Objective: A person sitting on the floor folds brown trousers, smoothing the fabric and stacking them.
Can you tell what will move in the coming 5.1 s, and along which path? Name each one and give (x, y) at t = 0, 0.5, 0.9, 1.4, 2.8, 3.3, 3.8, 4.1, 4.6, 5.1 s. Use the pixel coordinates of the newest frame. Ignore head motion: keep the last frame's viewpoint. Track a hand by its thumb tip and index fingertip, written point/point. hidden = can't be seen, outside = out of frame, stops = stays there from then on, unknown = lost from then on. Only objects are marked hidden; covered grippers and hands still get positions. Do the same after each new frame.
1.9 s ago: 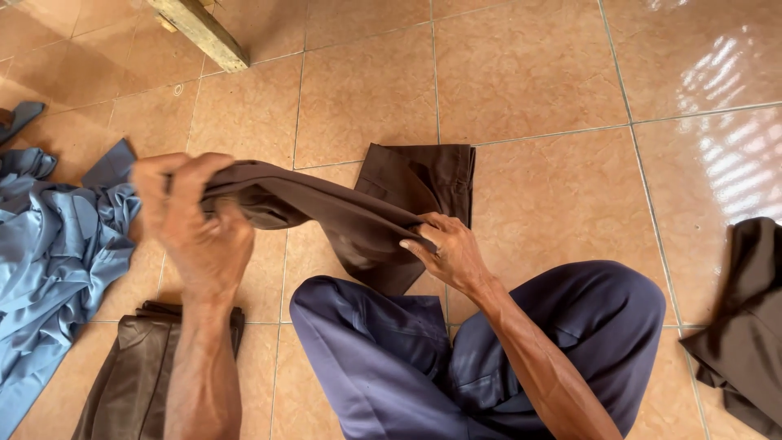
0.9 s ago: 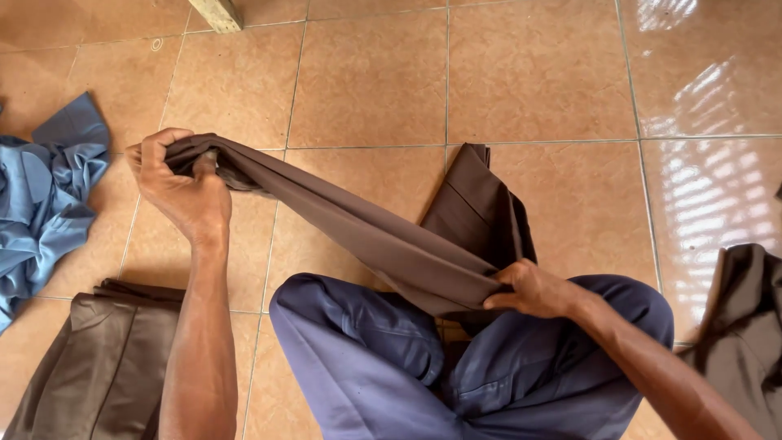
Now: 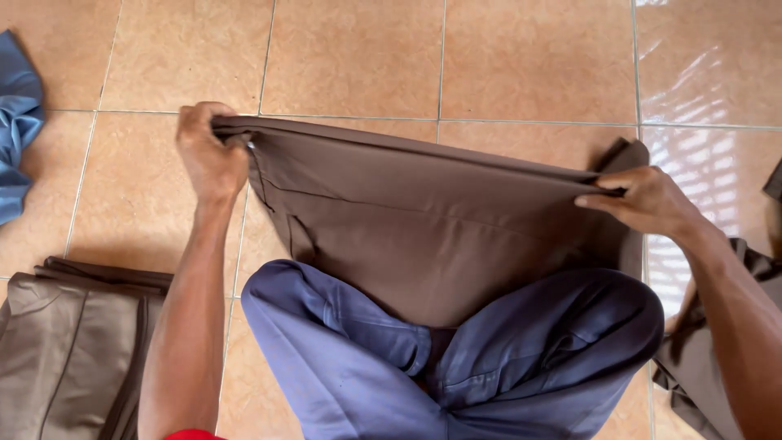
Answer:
brown trousers: (434, 214) (434, 124) (435, 179) (431, 176) (378, 186) (391, 182) (414, 126) (422, 176) (418, 177) (414, 175)
left hand: (234, 140)/(235, 117) (238, 165)/(240, 164) (238, 236)/(239, 233) (511, 245)/(496, 195) (305, 186)/(321, 150) (254, 191)/(267, 161) (291, 131)/(318, 100) (340, 219)/(359, 214) (349, 239)/(354, 215) (403, 240)/(412, 228)
right hand: (587, 205)/(607, 211) (624, 180)/(625, 190) (547, 232)/(549, 227) (540, 213)/(539, 208) (513, 245)/(527, 243) (647, 221)/(631, 201) (737, 112)/(715, 106) (581, 241)/(572, 237) (598, 255)/(586, 250) (574, 245)/(576, 234)

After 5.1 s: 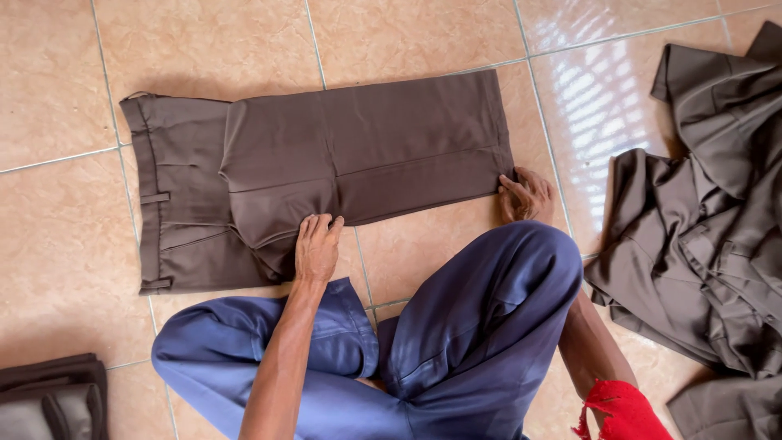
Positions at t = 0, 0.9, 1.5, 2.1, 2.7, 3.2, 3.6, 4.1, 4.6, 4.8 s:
brown trousers: (324, 165) (328, 170) (327, 169) (342, 181) (355, 179) (370, 184) (369, 180) (376, 190) (362, 191) (360, 182)
left hand: (335, 234)/(340, 219) (362, 245)/(352, 217) (363, 246)/(354, 218) (391, 265)/(394, 235) (400, 267)/(399, 235) (278, 262)/(234, 240) (192, 257)/(198, 257) (247, 221)/(213, 220) (242, 208)/(211, 189) (403, 236)/(392, 205)
right hand: (500, 190)/(499, 179) (496, 183)/(520, 171) (511, 165)/(514, 172) (556, 188)/(564, 185) (564, 164)/(572, 162) (587, 181)/(611, 179) (599, 177)/(623, 183) (609, 177)/(620, 180) (598, 170)/(620, 177) (608, 161)/(610, 162)

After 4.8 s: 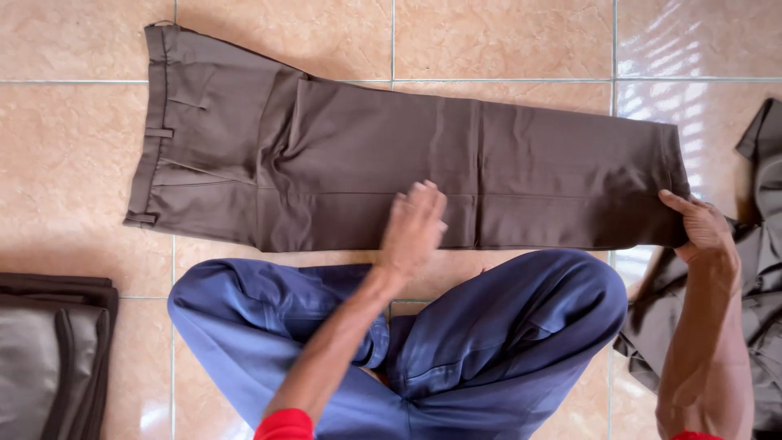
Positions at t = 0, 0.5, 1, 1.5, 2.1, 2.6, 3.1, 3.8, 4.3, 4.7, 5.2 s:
brown trousers: (403, 161) (390, 168) (321, 149) (323, 161) (333, 171) (365, 165) (377, 151) (377, 154) (379, 163) (387, 166) (403, 160)
left hand: (443, 224)/(440, 191) (481, 260)/(480, 230) (477, 261)/(479, 248) (494, 236)/(480, 244) (489, 245)/(479, 258) (460, 267)/(465, 254) (335, 189)/(322, 161) (395, 185)/(381, 155) (400, 176)/(385, 147) (409, 187)/(390, 159) (427, 194)/(410, 163)
right hand: (669, 194)/(669, 196) (592, 132)/(608, 88) (488, 131)/(499, 123) (489, 155)/(494, 157) (492, 150)/(500, 152) (517, 160)/(540, 149) (545, 171)/(554, 173) (537, 181)/(549, 186) (539, 188)/(555, 193) (549, 183)/(565, 184) (559, 183)/(577, 191)

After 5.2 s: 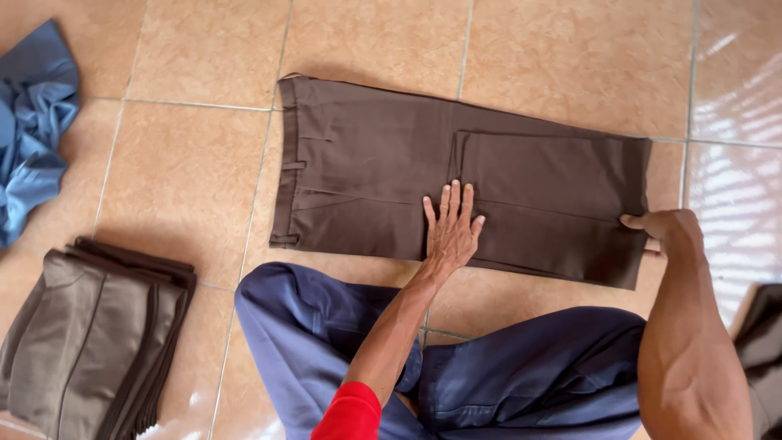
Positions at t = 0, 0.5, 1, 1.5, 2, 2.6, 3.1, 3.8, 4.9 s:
brown trousers: (458, 183) (459, 185) (447, 166) (405, 164) (445, 162) (445, 170) (439, 174) (441, 181) (434, 181)
left hand: (481, 219)/(466, 187) (483, 269)/(464, 235) (500, 251)/(492, 221) (462, 238)/(462, 247) (356, 203)/(342, 200) (365, 214)/(366, 216) (362, 226)/(361, 229) (357, 228)/(338, 223) (378, 231)/(361, 231)
right hand: (627, 220)/(647, 230) (644, 202)/(653, 210) (541, 108)/(540, 94) (399, 184)/(412, 166) (500, 217)/(528, 211) (508, 212)/(536, 213) (506, 207)/(533, 211) (522, 217)/(533, 218) (504, 228)/(534, 222)

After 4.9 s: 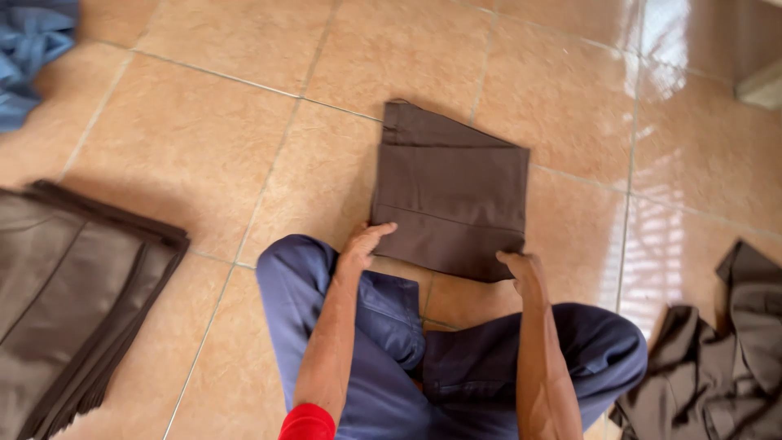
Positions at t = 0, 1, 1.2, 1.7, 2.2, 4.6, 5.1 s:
brown trousers: (452, 196) (163, 186) (65, 129) (41, 307) (30, 290) hidden hidden
left hand: (403, 221)/(375, 221) (26, 222)/(81, 202) outside (38, 418)/(55, 420) (32, 400)/(28, 410) unknown
right hand: (497, 252)/(518, 256) (398, 23)/(370, 9) outside (247, 252)/(246, 239) (425, 250)/(423, 247) (756, 378)/(753, 390) (583, 291)/(616, 308)

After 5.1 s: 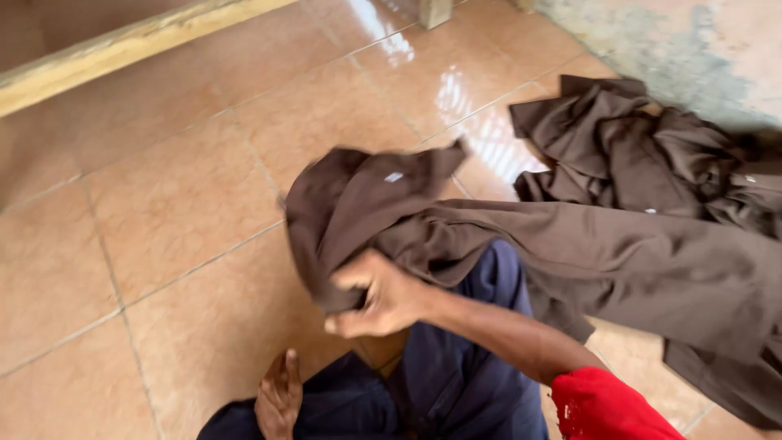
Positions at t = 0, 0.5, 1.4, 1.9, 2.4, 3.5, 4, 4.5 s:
brown trousers: (489, 238) (392, 259) (367, 222) (356, 230) (360, 228) (338, 244) (342, 248) (330, 255)
left hand: (290, 360)/(293, 358) (298, 354)/(276, 361) (316, 357)/(305, 343) (312, 364)/(318, 336) (278, 269)/(279, 270) (247, 350)/(189, 349) (277, 355)/(249, 346) (205, 369)/(206, 361)
right hand: (334, 327)/(364, 312) (384, 302)/(416, 289) (394, 211)/(406, 184) (345, 342)/(327, 327) (345, 354)/(323, 341) (326, 383)/(313, 351) (351, 363)/(337, 357) (355, 383)/(319, 342)

